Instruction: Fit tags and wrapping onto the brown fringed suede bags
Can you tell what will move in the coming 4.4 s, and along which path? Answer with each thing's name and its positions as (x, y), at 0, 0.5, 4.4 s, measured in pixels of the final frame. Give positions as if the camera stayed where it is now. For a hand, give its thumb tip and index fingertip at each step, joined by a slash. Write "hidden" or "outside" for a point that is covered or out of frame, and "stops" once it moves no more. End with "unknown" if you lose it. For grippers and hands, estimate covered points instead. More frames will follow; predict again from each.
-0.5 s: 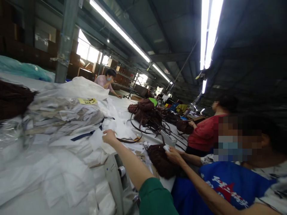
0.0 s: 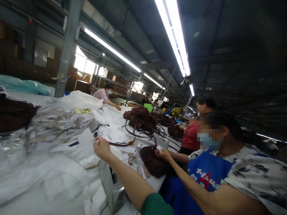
white wrapping sheet: (87, 142) outside outside
right hand: (94, 144)/(93, 141) outside outside

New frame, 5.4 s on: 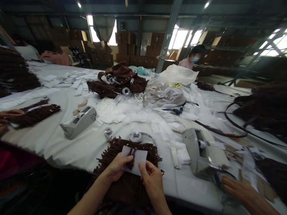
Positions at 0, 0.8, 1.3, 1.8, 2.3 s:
white wrapping sheet: (135, 160) (129, 154) (130, 159) stops
left hand: (135, 156)/(136, 154) (134, 155)/(133, 156) (134, 156)/(133, 154) (131, 156)/(132, 152) (133, 159)/(131, 162)
right hand: (140, 161)/(138, 159) (129, 162)/(128, 158) (133, 153)/(136, 153) (131, 152)/(132, 156) (130, 153)/(131, 158)

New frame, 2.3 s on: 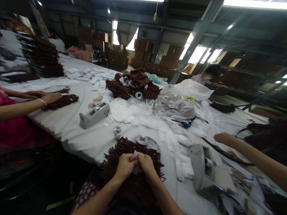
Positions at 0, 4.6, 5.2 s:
right hand: (137, 154)/(137, 159) (146, 150)/(141, 159) (222, 179)/(219, 185)

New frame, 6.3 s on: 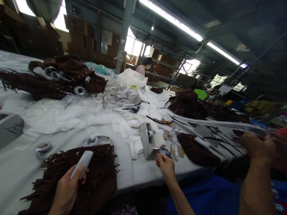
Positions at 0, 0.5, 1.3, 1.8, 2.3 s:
piece of clear tape: (157, 150) (135, 160) (85, 158) hidden hidden
left hand: (85, 166)/(85, 165) (86, 162)/(87, 162) (86, 166)/(88, 159) (85, 163)/(88, 160) (79, 163)/(84, 165)
right hand: (156, 152)/(156, 157) (133, 162)/(134, 165) (84, 157)/(95, 163) (85, 160)/(93, 165) (80, 161)/(87, 159)

